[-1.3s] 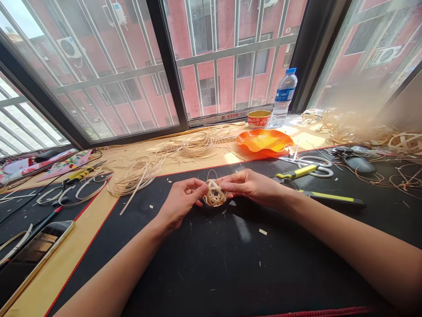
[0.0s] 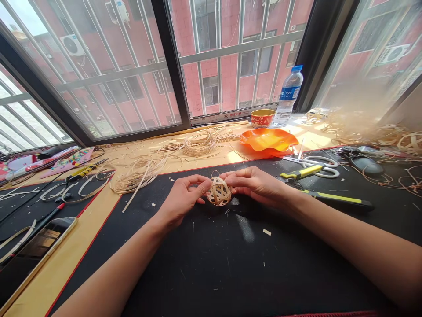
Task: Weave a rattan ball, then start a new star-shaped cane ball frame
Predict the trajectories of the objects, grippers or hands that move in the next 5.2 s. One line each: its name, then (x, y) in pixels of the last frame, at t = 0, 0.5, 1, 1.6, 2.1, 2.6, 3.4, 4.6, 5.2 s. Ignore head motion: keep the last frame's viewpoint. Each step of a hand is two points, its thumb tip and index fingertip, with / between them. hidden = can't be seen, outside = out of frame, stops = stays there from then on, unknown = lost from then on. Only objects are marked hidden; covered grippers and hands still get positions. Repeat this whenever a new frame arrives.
woven rattan ball: (219, 192) (222, 195) (217, 192) (216, 189) (215, 187) (216, 184) (217, 184) (213, 189) (214, 185)
left hand: (220, 183)/(214, 188) (225, 204)/(216, 174) (224, 200)/(217, 184) (214, 194)/(218, 181) (213, 191)/(215, 175) (210, 191)/(212, 175) (210, 193)/(213, 179) (214, 192)/(219, 192) (213, 192)/(220, 195)
right hand: (224, 183)/(220, 187) (225, 176)/(224, 181) (220, 190)/(223, 191) (224, 187)/(218, 186) (227, 186)/(220, 183) (226, 181)/(222, 177) (225, 185)/(222, 178) (221, 186)/(221, 182) (221, 186)/(222, 182)

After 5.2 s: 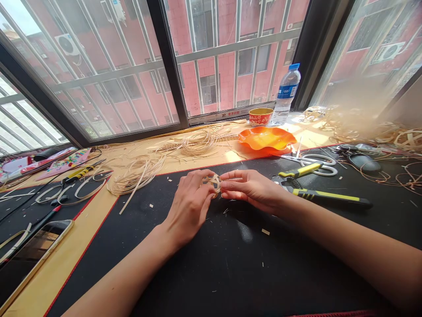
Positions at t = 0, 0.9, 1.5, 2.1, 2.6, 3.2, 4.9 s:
woven rattan ball: (212, 186) (215, 185) (215, 184) (215, 182) (219, 181) (218, 187) hidden
left hand: (211, 192)/(218, 195) (204, 190)/(208, 191) (206, 189)/(210, 191) (206, 184)/(206, 187) (212, 187)/(209, 190) (220, 193)/(217, 172) (219, 204)/(226, 176)
right hand: (218, 186)/(220, 182) (225, 182)/(222, 179) (225, 180)/(224, 179) (222, 178)/(219, 177) (222, 175)/(213, 174) (224, 177)/(208, 177) unknown

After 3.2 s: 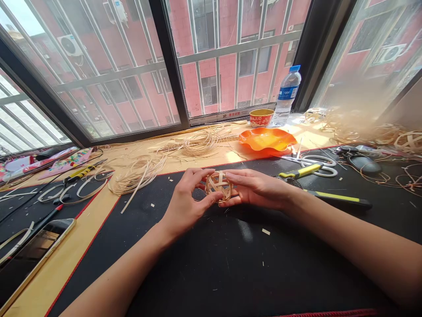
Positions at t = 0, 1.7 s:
left hand: (221, 193)/(218, 172) (221, 204)/(227, 176)

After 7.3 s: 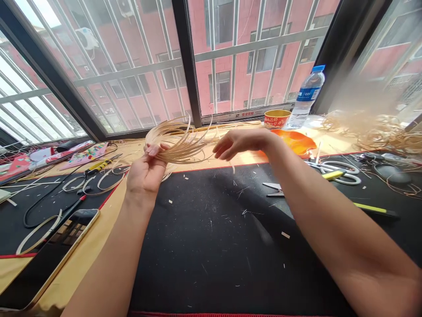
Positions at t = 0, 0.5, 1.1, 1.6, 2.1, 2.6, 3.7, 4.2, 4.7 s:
bundle of curved cane strips: hidden (160, 146) (88, 118) (68, 124) (112, 108) (227, 170) (213, 178) (206, 173) (209, 174)
single cane strip: hidden (218, 193) (235, 146) (163, 162) hidden hidden hidden hidden hidden
right hand: (224, 161)/(218, 154) (222, 181)/(221, 185) (229, 160)/(227, 161) (173, 157)/(168, 162) (217, 173)/(214, 177) (244, 168)/(242, 169) (245, 170)/(243, 172) (246, 165)/(245, 168) (248, 157)/(241, 162)

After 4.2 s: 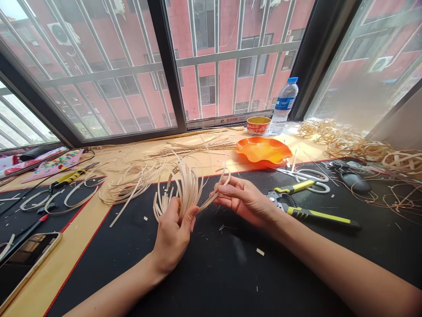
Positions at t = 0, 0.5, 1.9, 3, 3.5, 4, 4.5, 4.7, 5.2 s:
bundle of curved cane strips: (179, 194) (183, 194) (183, 192) (166, 184) (167, 184) (165, 183) (172, 188) (173, 189) (181, 193)
single cane strip: hidden hidden (223, 192) (296, 182) (230, 219) (235, 214) stops
single cane strip: hidden hidden hidden (292, 179) (258, 185) (225, 190) (221, 210) (221, 200) (226, 214)
left hand: (195, 206)/(189, 217) (199, 209)/(191, 220) (201, 214)/(193, 224) (187, 195)/(177, 206) (190, 197)/(180, 205) (187, 198)/(179, 205) (193, 203)/(184, 210) (196, 204)/(187, 209) (201, 209)/(193, 217)
right hand: (219, 187)/(220, 187) (222, 177)/(217, 179) (221, 186)/(218, 171) (270, 147)/(267, 147) (219, 193)/(211, 196) (208, 213)/(189, 216) (230, 198)/(232, 203) (229, 196)/(229, 200) (235, 208)/(234, 208)

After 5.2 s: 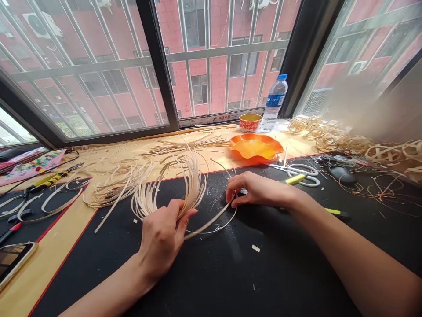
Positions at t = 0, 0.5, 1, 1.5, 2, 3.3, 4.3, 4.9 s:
bundle of curved cane strips: (171, 192) (166, 192) (165, 189) (180, 193) (182, 195) (181, 194) (186, 193) (190, 195)
single cane strip: (229, 222) (222, 213) (216, 195) (221, 214) (225, 211) stops
single cane strip: (220, 212) (216, 198) (211, 197) (215, 192) (210, 197) hidden hidden hidden
left hand: (193, 208)/(185, 217) (191, 209)/(182, 215) (188, 207)/(182, 211) (194, 213)/(189, 219) (193, 211)/(189, 225) (194, 212)/(188, 226) (192, 211)/(189, 227) (194, 212)/(188, 230)
right hand: (229, 206)/(229, 205) (227, 205)/(232, 209) (224, 195)/(224, 198) (223, 210)/(224, 209) (211, 193)/(214, 198) (212, 185)/(209, 166) (213, 183)/(210, 178) (214, 177)/(211, 177)

